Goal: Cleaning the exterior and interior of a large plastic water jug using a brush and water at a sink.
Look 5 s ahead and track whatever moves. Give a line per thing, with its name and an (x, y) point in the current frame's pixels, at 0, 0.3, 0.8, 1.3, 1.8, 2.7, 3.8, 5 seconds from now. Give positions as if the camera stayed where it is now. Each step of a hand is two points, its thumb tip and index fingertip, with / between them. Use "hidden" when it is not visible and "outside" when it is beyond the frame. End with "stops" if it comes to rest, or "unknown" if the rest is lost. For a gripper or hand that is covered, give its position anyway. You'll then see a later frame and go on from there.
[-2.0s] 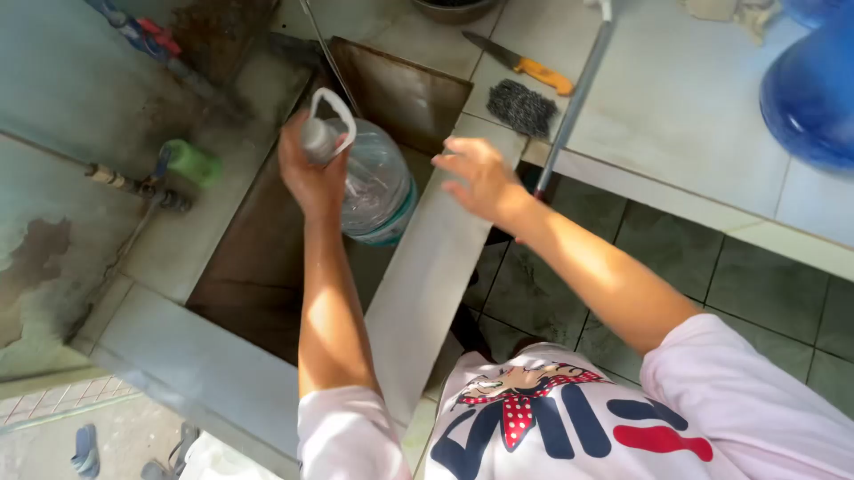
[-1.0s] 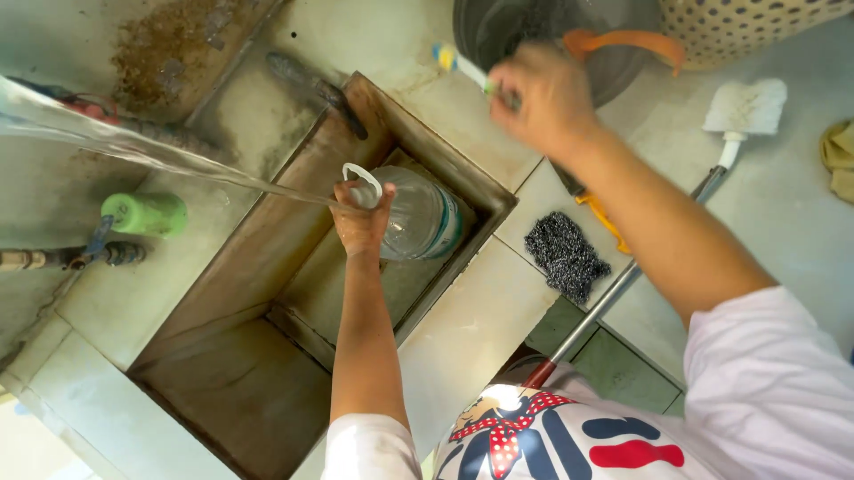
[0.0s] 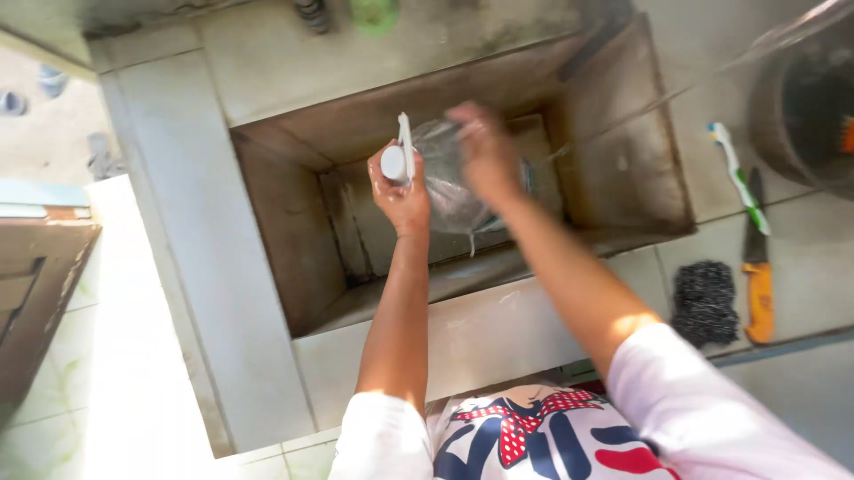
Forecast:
large clear plastic water jug with teal label: (454, 176) (448, 209) (453, 190) (466, 165) outside outside outside (485, 98)
dark steel wool scrubber: hidden hidden (422, 122) (386, 68) outside outside outside (541, 65)
left hand: (417, 151)/(394, 143) (409, 170)/(392, 158) (356, 197)/(352, 170) (390, 187)/(361, 131) (261, 54)/(262, 62) (291, 38)/(281, 31) (268, 52)/(260, 4) (372, 94)/(368, 76)
right hand: (468, 141)/(456, 122) (425, 152)/(423, 150) (408, 125)/(404, 117) (477, 84)/(473, 90) (349, 14)/outside outside outside (521, 55)/(523, 30)

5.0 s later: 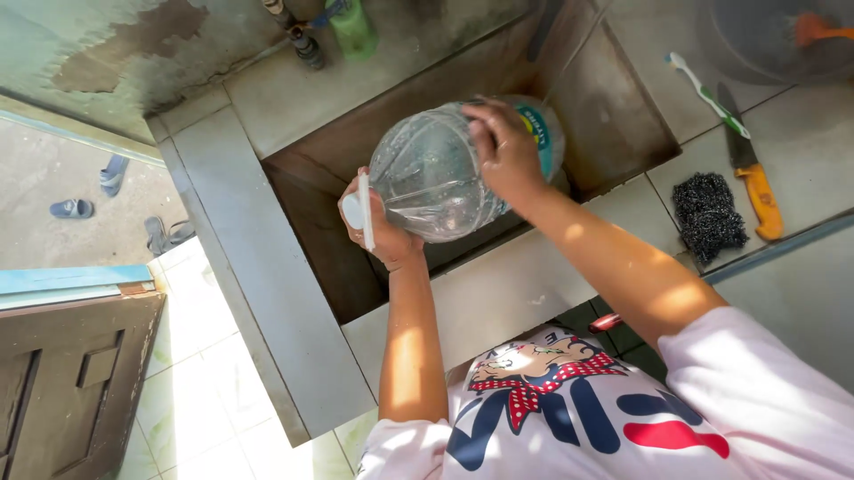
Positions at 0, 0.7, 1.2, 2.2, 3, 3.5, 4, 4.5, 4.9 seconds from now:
large clear plastic water jug with teal label: (456, 167) (474, 193) (422, 173) (463, 208) (442, 202) (441, 213) (442, 233) (439, 235) (436, 240)
dark steel wool scrubber: (486, 131) (480, 89) hidden hidden hidden hidden (498, 166) (531, 179) (540, 191)
left hand: (364, 192)/(358, 179) (356, 240)/(352, 196) (285, 219)/(274, 209) (348, 238)/(341, 218) (339, 236)/(338, 216) (346, 244)/(332, 226) (323, 258)/(294, 274) (465, 192)/(449, 170) (461, 208)/(447, 182)
right hand: (473, 126)/(468, 109) (456, 104)/(458, 96) (372, 120)/(374, 110) (383, 180)/(383, 166) (475, 137)/(462, 124) (480, 129)/(477, 126) (476, 170)/(475, 155) (483, 158)/(479, 153) (487, 157)/(483, 156)

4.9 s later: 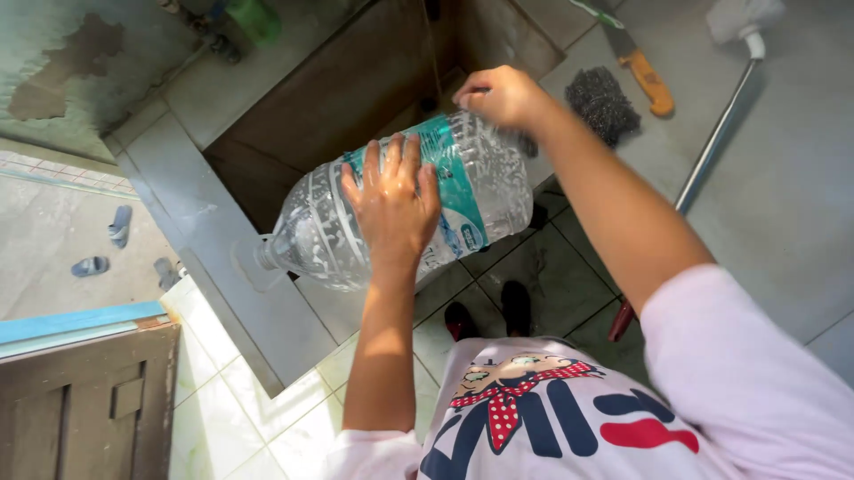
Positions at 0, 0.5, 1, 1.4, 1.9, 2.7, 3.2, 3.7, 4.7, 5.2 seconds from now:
large clear plastic water jug with teal label: (403, 203) (378, 212) (373, 212) (375, 205) (378, 183) (373, 183) (376, 180) (378, 167) (359, 166) (377, 124)
dark steel wool scrubber: (523, 140) (497, 151) (462, 144) (506, 154) hidden hidden (462, 175) (484, 102) (463, 149) (504, 55)
left hand: (428, 166)/(412, 136) (423, 153)/(394, 120) (401, 159)/(395, 138) (402, 164)/(393, 133) (412, 184)/(388, 144) (414, 153)/(393, 120) (415, 159)/(400, 122) (437, 151)/(406, 106) (399, 142)/(396, 113) (454, 175)/(416, 130)
right hand: (463, 103)/(459, 101) (451, 140)/(439, 124) (433, 154)/(424, 138) (444, 122)/(436, 121) (457, 95)/(448, 92) (439, 203)/(425, 186) (437, 167)/(425, 151) (463, 118)/(450, 99) (435, 149)/(427, 133) (474, 46)/(472, 36)

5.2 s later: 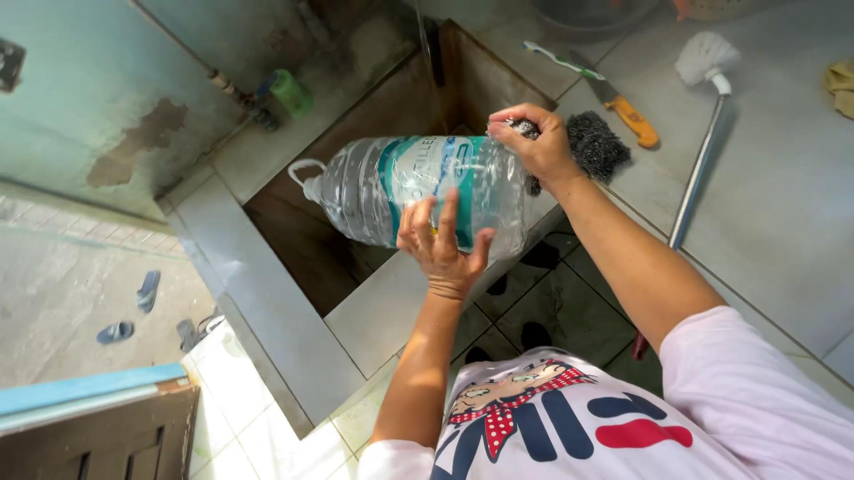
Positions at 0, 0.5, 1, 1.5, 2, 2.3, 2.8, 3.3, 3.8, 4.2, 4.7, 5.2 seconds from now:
large clear plastic water jug with teal label: (420, 191) (410, 204) (405, 197) (393, 191) (441, 194) (409, 94) (439, 140) (441, 149) (412, 177) (416, 138) (417, 129) (417, 158)
dark steel wool scrubber: (524, 131) (524, 148) (509, 204) (522, 194) (541, 178) (539, 121) outside stops
orange dish brush: hidden hidden hidden hidden outside outside outside outside (403, 120) (378, 125) (338, 169) (328, 128)
left hand: (490, 226)/(455, 192) (449, 193)/(444, 162) (444, 177)/(435, 149) (443, 172)/(429, 142) (318, 150)/(328, 146) (380, 29)/outside (441, 92)/(405, 55) (378, 114)/(341, 110) (354, 185)/(333, 190) (324, 200)/(336, 206) (325, 191)/(331, 203) (328, 176)/(316, 188)
right hand: (498, 125)/(496, 118) (490, 147)/(487, 145) (517, 204)/(521, 177) (508, 181)/(510, 147) (507, 179)/(502, 156) (424, 6)/outside outside (716, 5)/outside (447, 140)/(441, 124) (448, 133)/(440, 121) (393, 180)/(382, 167) (399, 138)/(392, 122)

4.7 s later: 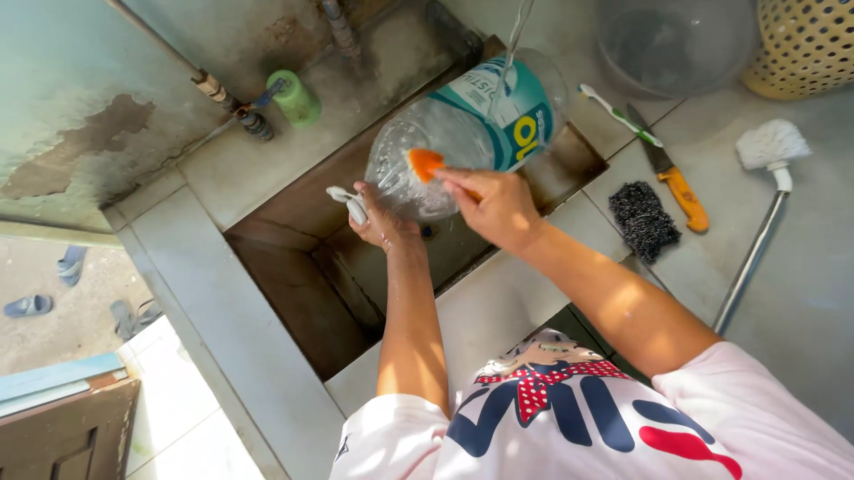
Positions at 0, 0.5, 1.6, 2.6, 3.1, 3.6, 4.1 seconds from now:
large clear plastic water jug with teal label: (464, 133) (461, 164) (460, 84) (476, 41) (493, 49) (484, 55) (475, 71)
orange dish brush: (438, 171) (444, 125) (463, 115) (510, 22) (519, 93) (471, 153) (377, 174)
left hand: (358, 182)/(357, 194) (367, 167)/(347, 176) (331, 153)/(350, 152) (413, 143)/(377, 133) (414, 152)/(379, 140) (411, 152)/(378, 143) (413, 169)/(379, 160)
right hand: (451, 186)/(442, 170) (463, 142)/(457, 125) (483, 126)/(475, 118) (517, 54)/(503, 45) (530, 116)/(525, 100) (507, 168)/(496, 152) (427, 191)/(406, 179)

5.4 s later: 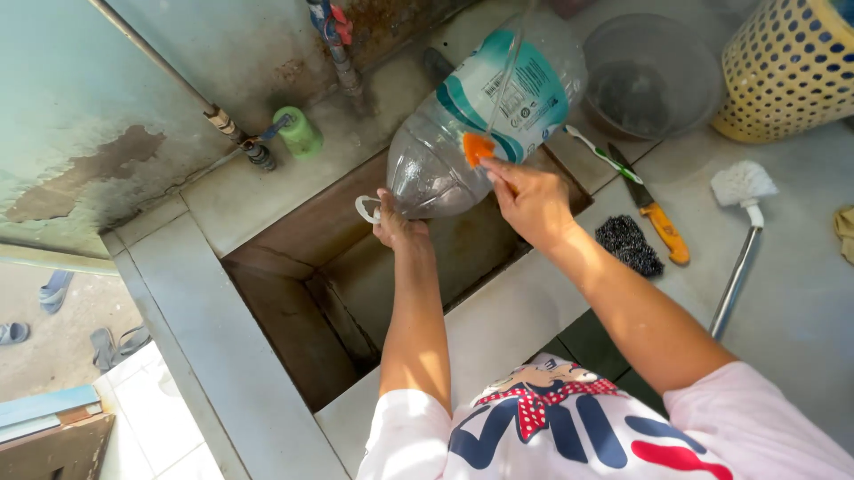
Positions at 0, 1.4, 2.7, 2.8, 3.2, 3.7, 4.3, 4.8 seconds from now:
large clear plastic water jug with teal label: (487, 117) (510, 141) (365, 269) (360, 267) (353, 256) (288, 228) (239, 268) (201, 266)
orange dish brush: (484, 156) (412, 180) (333, 265) (338, 255) (316, 274) (371, 143) (336, 209) (313, 237)
left hand: (381, 189)/(383, 198) (361, 205)/(377, 200) (234, 358)/(247, 341) (224, 354)/(240, 335) (222, 331)/(232, 313) (164, 312)/(152, 325) (280, 226)/(260, 211) (189, 222)/(180, 214)
right hand: (494, 168)/(486, 154) (422, 179)/(422, 165) (353, 271)/(347, 254) (360, 255)/(354, 240) (333, 278)/(329, 263) (359, 148)/(373, 158) (346, 210)/(339, 195) (337, 236)/(323, 225)

